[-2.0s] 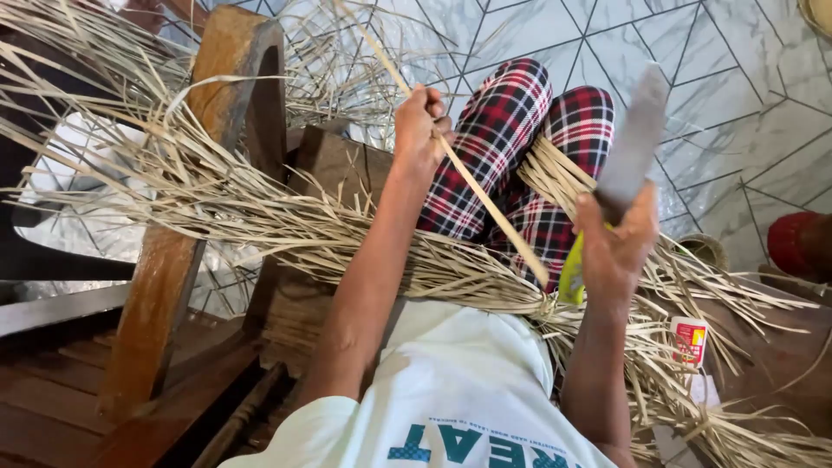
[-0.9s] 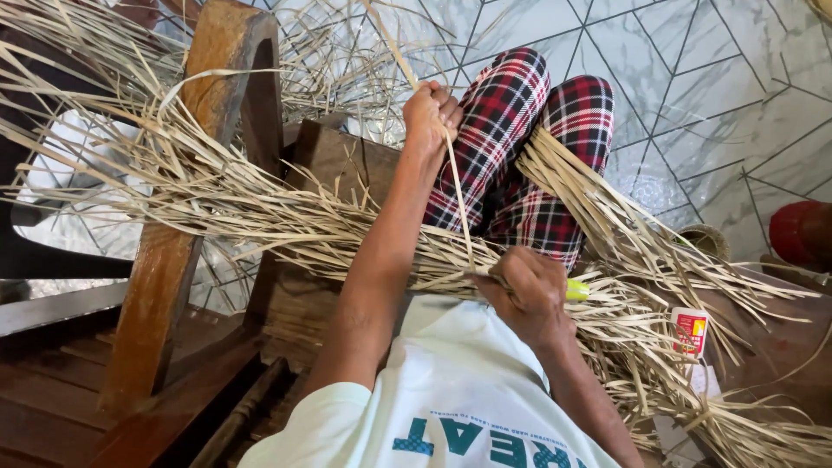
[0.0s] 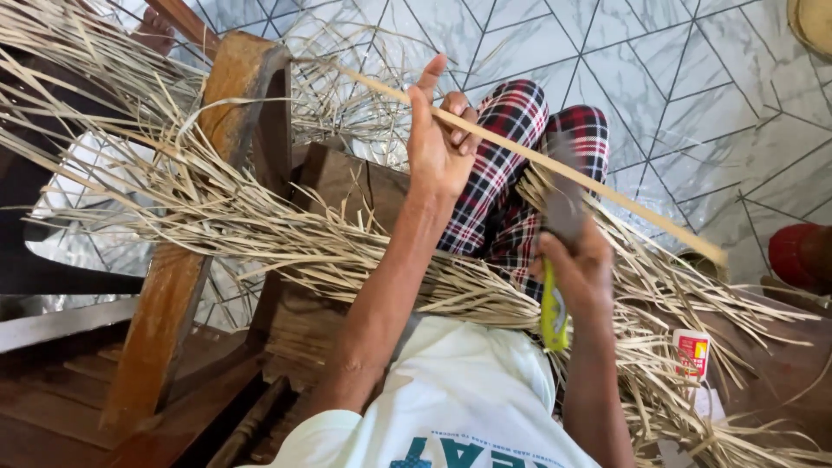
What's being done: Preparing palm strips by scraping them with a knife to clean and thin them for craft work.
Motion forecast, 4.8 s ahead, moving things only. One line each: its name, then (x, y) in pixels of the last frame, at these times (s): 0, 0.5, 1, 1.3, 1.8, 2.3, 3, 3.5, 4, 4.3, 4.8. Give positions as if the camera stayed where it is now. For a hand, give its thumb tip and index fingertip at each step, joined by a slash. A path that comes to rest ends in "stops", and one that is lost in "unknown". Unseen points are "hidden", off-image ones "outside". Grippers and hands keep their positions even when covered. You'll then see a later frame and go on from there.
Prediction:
knife with yellow-green handle: (560, 241) (495, 245) (505, 247) (505, 247) (505, 247) (505, 247) (505, 247) (517, 267) (575, 228) (585, 234) (602, 232)
single long palm strip: (520, 149) (574, 153) (587, 172) (558, 174) (523, 176) (492, 153) (430, 211) (411, 221) (389, 226) (386, 226) (373, 222)
left hand: (414, 86)/(446, 60) (473, 125)/(492, 111) (484, 148)/(492, 134) (452, 159)/(458, 147) (414, 159)/(423, 153) (452, 185)/(470, 209) (516, 197)/(522, 193) (504, 199)/(518, 180) (498, 215)/(507, 205) (515, 226)/(519, 220) (515, 235)/(522, 235)
right hand: (541, 238)/(548, 205) (475, 244)/(487, 227) (591, 179)/(574, 164) (639, 176)/(620, 171) (689, 189)/(679, 177) (629, 172)/(618, 161) (631, 179)/(624, 172) (466, 247)/(475, 227) (566, 230)/(560, 218) (544, 246)/(565, 211) (557, 235)/(567, 229)

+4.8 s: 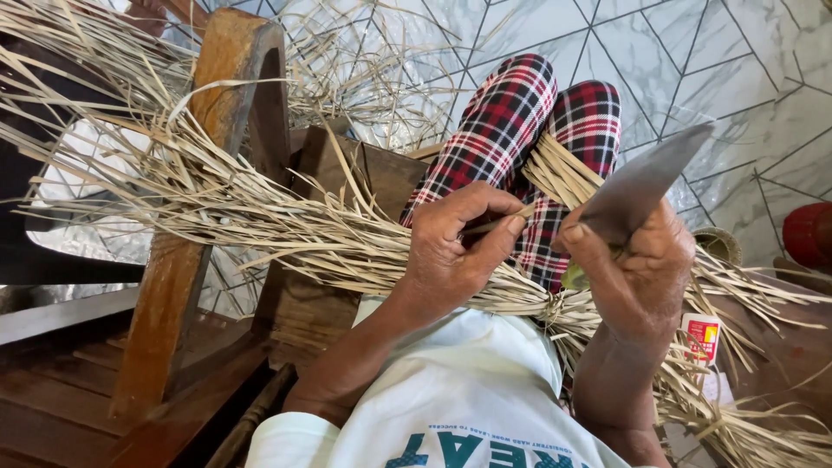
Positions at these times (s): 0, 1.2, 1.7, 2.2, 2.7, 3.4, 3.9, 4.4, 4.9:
knife with yellow-green handle: (615, 216) (613, 210) (617, 233) (603, 228) (610, 221) (605, 226) stops
single long palm strip: (370, 208) (418, 192) (398, 206) (364, 196) (393, 198) (376, 198) (376, 195) (378, 195) (387, 190)
left hand: (522, 220)/(529, 219) (533, 228)/(552, 219) (536, 249)/(551, 227) (539, 255)/(555, 230) (546, 242)/(556, 226) (541, 240)/(557, 224) (549, 248)/(561, 228) stops
right hand: (566, 219)/(577, 212) (589, 214)/(582, 203) (557, 251)/(578, 239) (544, 252)/(579, 232) (553, 258)/(578, 232) (555, 251)/(572, 237) (555, 246)/(575, 232) stops

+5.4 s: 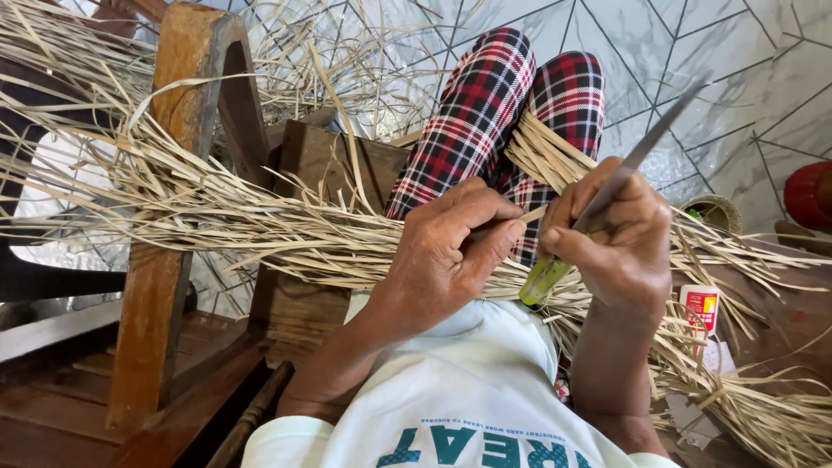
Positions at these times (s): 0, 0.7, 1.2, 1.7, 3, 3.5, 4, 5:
knife with yellow-green handle: (591, 211) (575, 197) (560, 187) (587, 184) (523, 200) (527, 191) (583, 168) (540, 187)
single long palm strip: (361, 198) (382, 204) (405, 188) (380, 187) (496, 153) (502, 179) (469, 165) (402, 170)
left hand: (519, 226)/(523, 225) (507, 189)/(524, 184) (495, 185)/(508, 206) (493, 199)/(492, 206) (474, 162)/(490, 169) (488, 184)/(497, 193) (429, 162)/(434, 164) (497, 184)/(520, 182)
right hand: (542, 234)/(577, 216) (520, 207)/(540, 189) (532, 190)/(535, 167) (568, 178)/(568, 188) (505, 176)/(501, 165) (494, 179)/(496, 180) (545, 167)/(552, 182) (502, 184)/(506, 173)

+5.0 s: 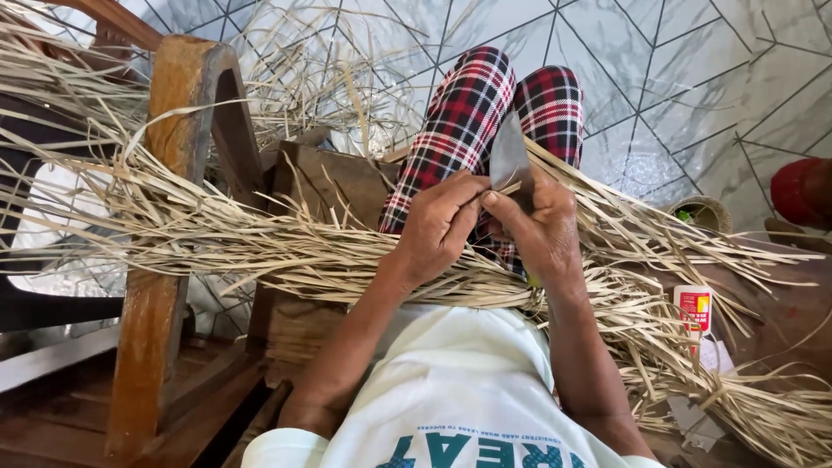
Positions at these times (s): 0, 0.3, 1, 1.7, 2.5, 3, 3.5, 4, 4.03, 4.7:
knife with yellow-green handle: (514, 198) (582, 201) (478, 228) stops
single long palm strip: (387, 186) (384, 188) (347, 186) (363, 188) (365, 180) (368, 180) (364, 177) (368, 177) stops
left hand: (479, 196)/(501, 193) (443, 188)/(453, 188) (399, 177)/(414, 167) (437, 192)/(447, 182) (450, 194)/(456, 186) (447, 197)/(451, 195) (447, 197)/(450, 190) (448, 197)/(452, 195) (447, 197)/(451, 196) (443, 196)/(449, 185)
right hand: (485, 195)/(489, 184) (565, 191)/(566, 199) (428, 227)/(441, 206) (452, 216)/(471, 172) (603, 192)/(689, 135) (530, 179)/(588, 105) (589, 60)/outside (637, 68)/outside (639, 72)/(670, 6) (613, 87)/(666, 13)

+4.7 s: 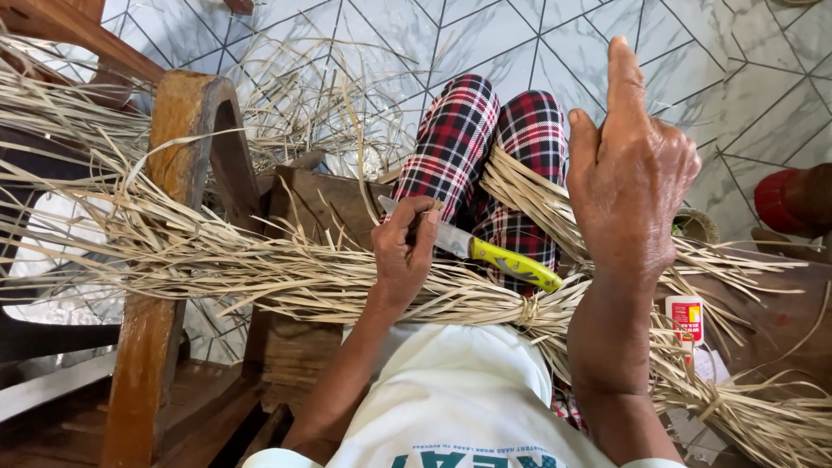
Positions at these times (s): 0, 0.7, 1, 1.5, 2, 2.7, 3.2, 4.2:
single long palm strip: (365, 198) (361, 207) (360, 206) (355, 214) (364, 206) (359, 214) (345, 212) (346, 212)
left hand: (434, 213)/(439, 204) (438, 226)/(449, 227) (443, 227)/(454, 232) (424, 221)/(433, 231) (412, 218)/(425, 223) (462, 237)/(474, 232) (451, 228)/(455, 225) (411, 210)/(426, 215)
right hand: (586, 110)/(628, 44) (440, 224)/(439, 215) (453, 225)/(460, 243) (531, 205)/(534, 220) (536, 208)/(524, 226) (466, 217)/(465, 222) (488, 229)/(507, 184) (443, 252)/(458, 237)

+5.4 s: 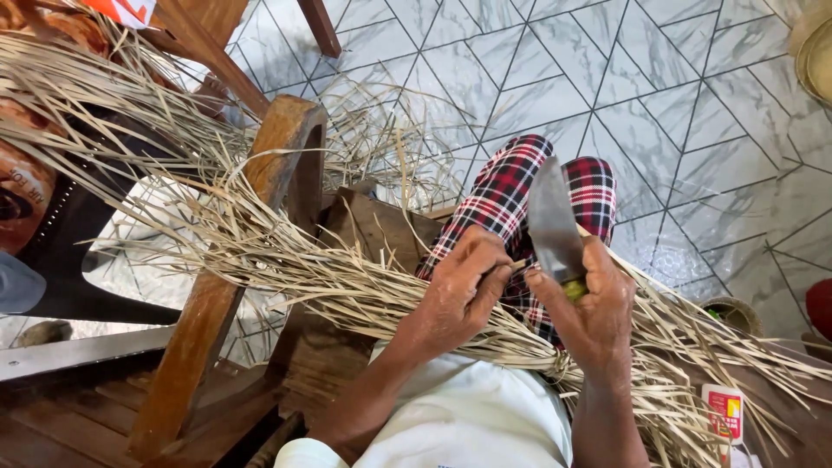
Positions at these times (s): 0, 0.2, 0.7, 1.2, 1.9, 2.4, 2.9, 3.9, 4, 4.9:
knife with yellow-green handle: (564, 266) (548, 268) (619, 253) (547, 257) (548, 264) (622, 263) (483, 293) (715, 180) (773, 271) (583, 235)
single long palm strip: (413, 231) (414, 235) (423, 248) (449, 259) (483, 262) (394, 172) (418, 160) (514, 183) (527, 192) (554, 209)
left hand: (508, 267)/(514, 273) (519, 273)/(518, 279) (491, 268)/(494, 267) (511, 275)/(505, 281) (474, 262)/(481, 266) (394, 175)/(402, 183) (416, 165)/(425, 160) (418, 196)/(434, 193) (421, 189)/(438, 192) (432, 179)/(446, 175)
right hand: (533, 272)/(553, 261) (530, 276)/(547, 267) (601, 256)/(597, 256) (526, 263)/(528, 258) (528, 272)/(531, 268) (595, 267)/(596, 277) (471, 313)/(474, 284) (745, 155)/(742, 150) (806, 230)/(805, 232) (589, 216)/(580, 223)

